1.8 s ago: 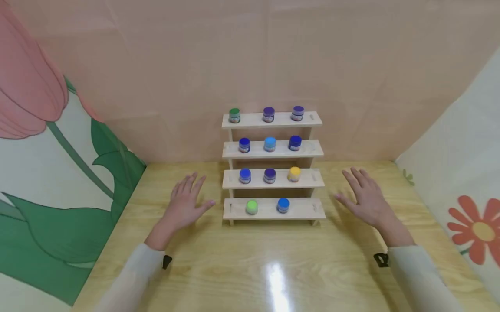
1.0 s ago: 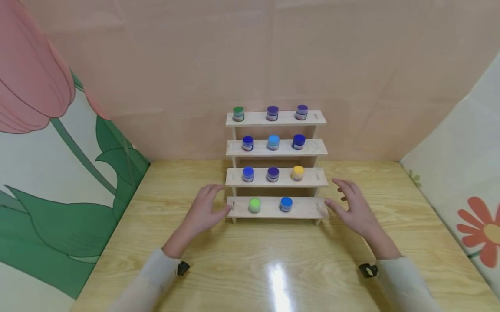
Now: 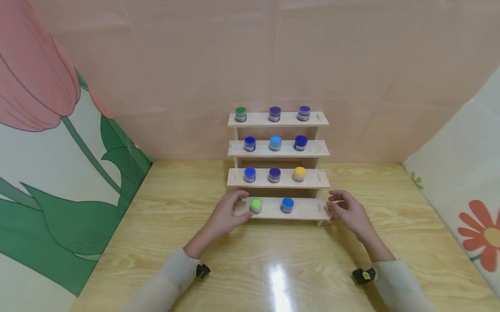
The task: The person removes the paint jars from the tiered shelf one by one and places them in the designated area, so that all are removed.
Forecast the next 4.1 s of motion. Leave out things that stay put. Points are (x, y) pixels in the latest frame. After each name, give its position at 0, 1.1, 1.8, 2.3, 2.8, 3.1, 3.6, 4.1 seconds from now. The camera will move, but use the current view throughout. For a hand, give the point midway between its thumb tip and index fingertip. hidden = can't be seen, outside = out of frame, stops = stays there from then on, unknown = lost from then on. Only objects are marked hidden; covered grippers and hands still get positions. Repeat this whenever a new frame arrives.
lime green paint jar: (256, 206) (256, 205) (251, 205) (237, 206) (219, 201) (213, 195) (210, 186) (212, 182)
left hand: (259, 205) (267, 206) (263, 207) (249, 206) (230, 200) (225, 195) (222, 185) (223, 181)

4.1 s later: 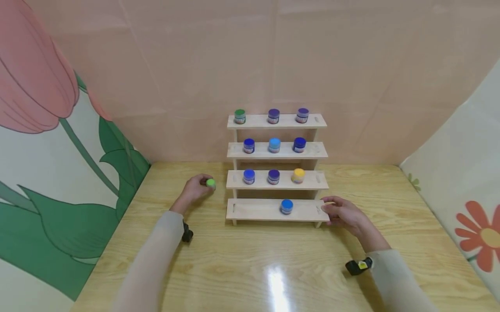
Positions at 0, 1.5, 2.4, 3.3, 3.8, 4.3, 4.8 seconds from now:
left hand: (222, 183) (231, 177) (267, 193) (290, 199) (296, 204) (299, 205) (300, 207)

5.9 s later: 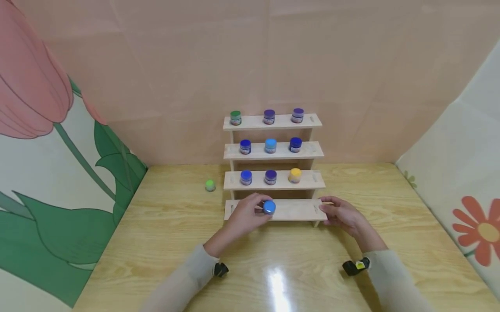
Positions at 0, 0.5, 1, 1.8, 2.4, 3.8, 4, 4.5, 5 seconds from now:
bright blue paint jar: (269, 207) (247, 210) (227, 206) (204, 198) (198, 192) (198, 185) stops
left hand: (282, 210) (260, 211) (238, 207) (215, 198) (209, 191) (208, 183) (208, 178) (222, 173) (238, 175)

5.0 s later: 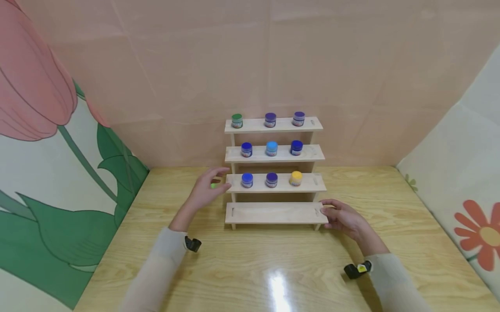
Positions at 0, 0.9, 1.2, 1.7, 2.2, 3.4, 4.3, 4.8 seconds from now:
royal blue paint jar: (247, 180) (247, 180) (247, 180) (246, 180) (233, 179) (188, 187) stops
left hand: (239, 177) (258, 179) (258, 179) (258, 179) (245, 178) (200, 186) stops

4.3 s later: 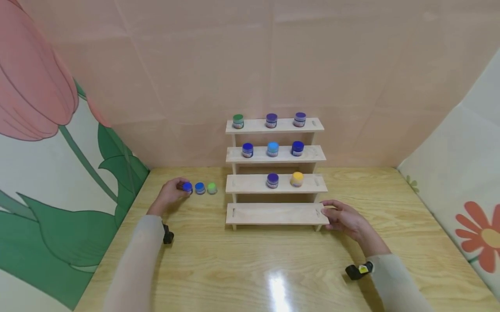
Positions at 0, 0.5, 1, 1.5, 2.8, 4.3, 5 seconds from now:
dark purple paint jar: (272, 180) (272, 180) (272, 180) (272, 180) (272, 180) (271, 180) (246, 181)
left hand: (197, 188) (198, 186) (207, 178) (230, 176) (271, 177) (283, 180) (257, 183)

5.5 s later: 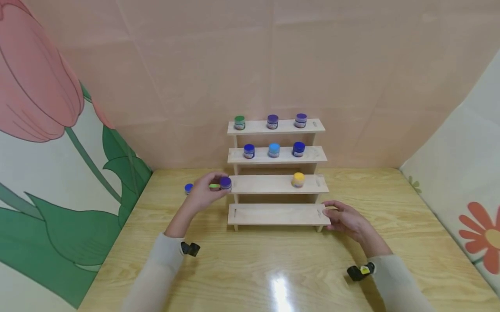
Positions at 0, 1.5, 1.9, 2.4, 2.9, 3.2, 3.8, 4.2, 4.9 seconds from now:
dark purple paint jar: (226, 184) (209, 199) (211, 201) stops
left hand: (237, 184) (220, 199) (221, 201) (221, 203) (222, 202) (227, 188) (255, 178) (280, 176) (304, 176)

